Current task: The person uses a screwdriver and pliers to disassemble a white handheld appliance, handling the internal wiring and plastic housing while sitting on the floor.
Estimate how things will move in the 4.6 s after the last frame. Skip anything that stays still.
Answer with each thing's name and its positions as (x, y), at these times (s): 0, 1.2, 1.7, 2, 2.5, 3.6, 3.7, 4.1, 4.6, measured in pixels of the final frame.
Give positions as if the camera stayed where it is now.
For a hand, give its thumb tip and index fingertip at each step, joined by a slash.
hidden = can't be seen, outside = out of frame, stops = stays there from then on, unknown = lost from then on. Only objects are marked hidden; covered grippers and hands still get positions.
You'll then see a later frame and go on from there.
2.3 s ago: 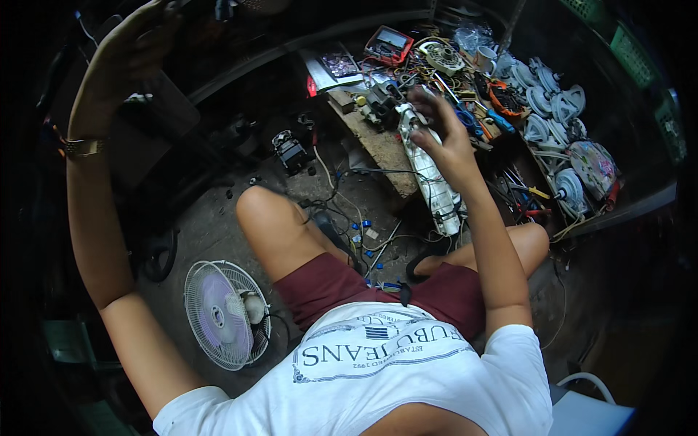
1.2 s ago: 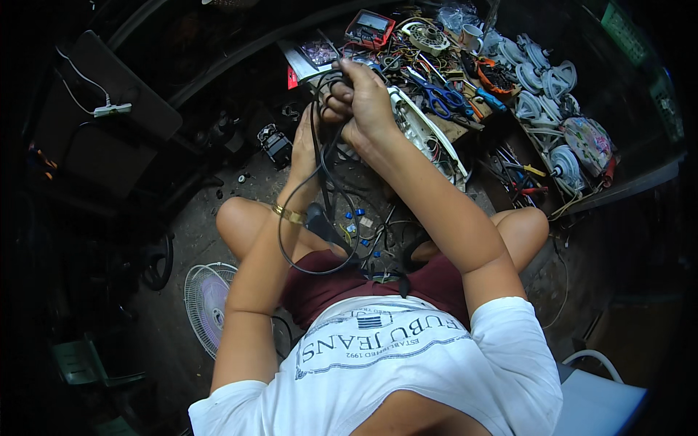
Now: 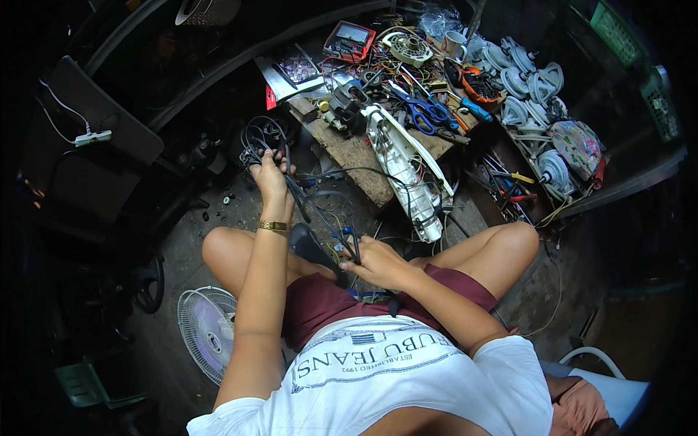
black power cord: (281, 169) (323, 161) (342, 142) (370, 98) (511, 217) (463, 226) (463, 226) (473, 244) (457, 239)
white housing half with buttons: (420, 150) (407, 138) (440, 130) (387, 203) (301, 187) (454, 195) stops
left hand: (267, 149)/(269, 153) (320, 146)/(321, 145) (334, 110)/(346, 117) (403, 48)/(408, 59) (546, 219)/(529, 203) (380, 212)/(379, 195) (372, 218)/(371, 201) (368, 236)/(368, 219) (365, 238)/(365, 222)
right hand: (342, 263)/(351, 254) (416, 157)/(425, 154) (440, 175)/(453, 156) (415, 233)/(426, 189) (351, 231)/(357, 193) (455, 162)/(456, 156) (477, 173)/(474, 178) (458, 216)/(460, 215) (458, 222)/(459, 221)

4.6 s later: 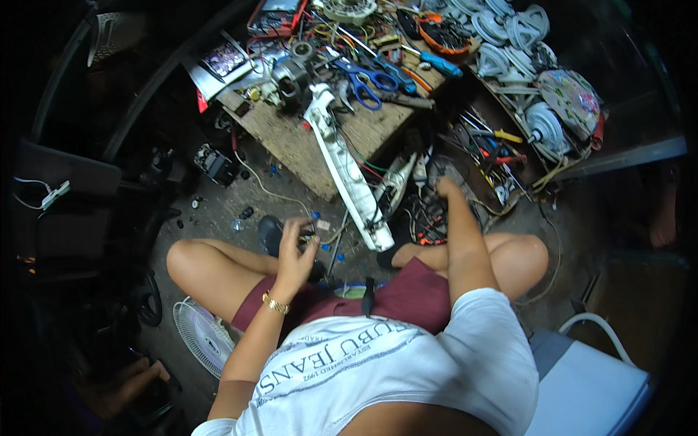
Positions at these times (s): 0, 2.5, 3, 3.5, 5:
black power cord: (434, 207) (589, 228) (666, 264) (559, 113) (458, 112)
left hand: (316, 239)/(313, 221) (569, 218)/(556, 229) (649, 248)/(642, 239) (602, 66)/(606, 63) unknown

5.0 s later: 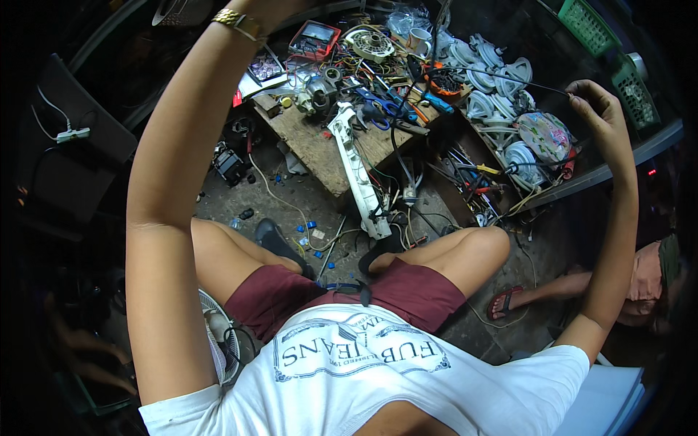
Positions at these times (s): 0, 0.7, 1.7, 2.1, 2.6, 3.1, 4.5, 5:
black power cord: (458, 71) (346, 100) (378, 214) (390, 116) (452, 121) (355, 187) (394, 146) (405, 132)
white housing half with buttons: (395, 180) (395, 180) (395, 180) (395, 180) (395, 180) (395, 180) (395, 180) (389, 201)
left hand: outside (149, 55)/(143, 71) (109, 226)/(114, 228) (271, 85)/(277, 61) (85, 55)/(97, 48) (174, 91)/(182, 63) (395, 163)/(402, 123) (386, 124)/(399, 122)
right hand: (572, 100)/(568, 95) (581, 138)/(578, 134) (559, 115)/(551, 109) (424, 77)/(425, 69) (480, 151)/(475, 158) (424, 171)/(429, 164) (397, 154)/(400, 133) (390, 196)/(374, 199)

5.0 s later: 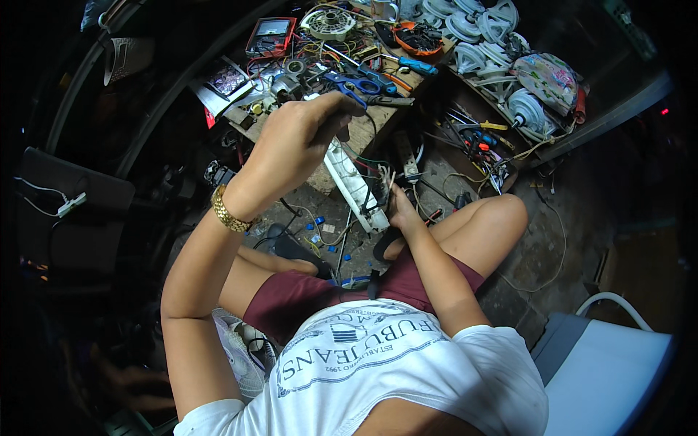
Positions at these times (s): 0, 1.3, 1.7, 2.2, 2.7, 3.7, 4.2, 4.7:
black power cord: (365, 120) (193, 253) (276, 220) (283, 202) (282, 142) (322, 120) (313, 86) (364, 144)
white housing half with buttons: (387, 185) (324, 114) (342, 162) (430, 135) (405, 121) (408, 175) (365, 188) (365, 188)
left hand: (340, 118)/(355, 110) (377, 182)/(398, 163) (271, 34)/(277, 33) (240, 119)/(252, 112) (249, 176)/(252, 163) (288, 128)/(289, 118) (308, 90)/(302, 69) (276, 170)/(278, 161)
right hand: (391, 178)/(376, 183) (350, 178)/(362, 132) (376, 211)/(378, 158) (419, 173)/(437, 149) (411, 160)/(416, 133) (404, 181)/(406, 178) (319, 101)/(321, 103) (390, 60)/(378, 59)

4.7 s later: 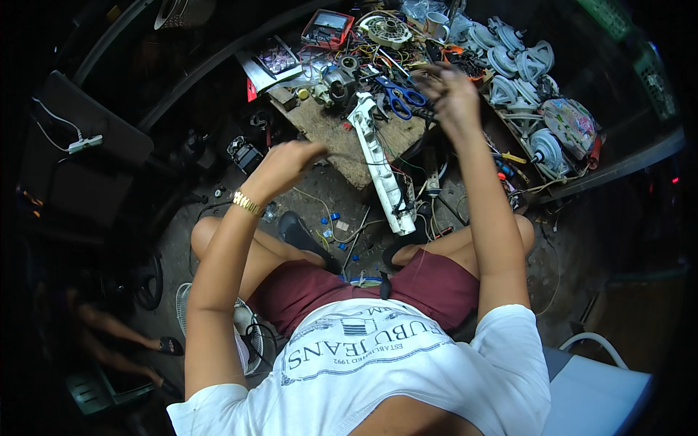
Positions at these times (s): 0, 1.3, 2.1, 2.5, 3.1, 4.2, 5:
black power cord: (409, 147) (396, 105) (355, 107) (451, 99) (431, 97) (436, 95) (457, 139)
left hand: (318, 155)/(321, 146) (331, 151)/(336, 140) (336, 127)/(333, 121) (308, 173)/(304, 169) (307, 146)/(301, 145) (368, 116)/(365, 107) (383, 163)/(401, 150)
right hand: (446, 77)/(435, 74) (413, 77)/(399, 83) (373, 86)/(359, 103) (477, 59)/(466, 61) (457, 65)/(452, 77) (424, 64)/(425, 79) (472, 98)/(471, 108)

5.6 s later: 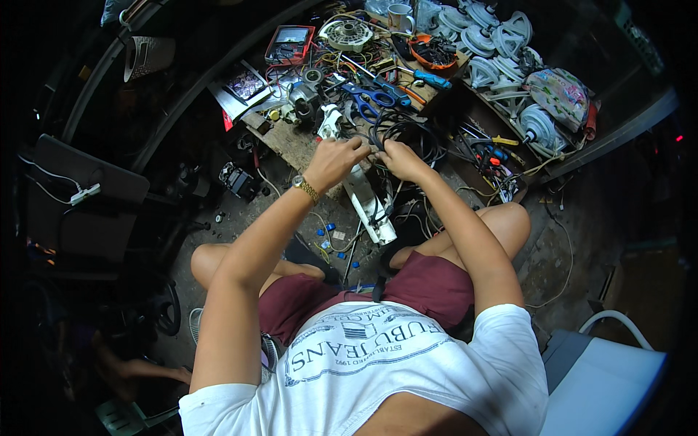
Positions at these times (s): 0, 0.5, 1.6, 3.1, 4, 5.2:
black power cord: (406, 136) (433, 136) (377, 138) (369, 137) (361, 154) (176, 148)
white housing half with buttons: (390, 196) (390, 196) (390, 196) (390, 196) (359, 212) (396, 178)
white housing half with neck joint: (360, 185) (357, 189) (299, 180) (296, 180) (284, 192) (284, 192)
left hand: (358, 156)/(363, 153) (350, 172)/(355, 164) (328, 169)/(327, 170) (335, 169)/(338, 169) (332, 159)/(335, 162) (155, 138)/(152, 128)
right hand: (379, 148)/(384, 146) (413, 132)/(416, 131) (348, 159)/(346, 151) (344, 186)/(338, 160) (387, 196)/(357, 197) (405, 164)/(411, 163)

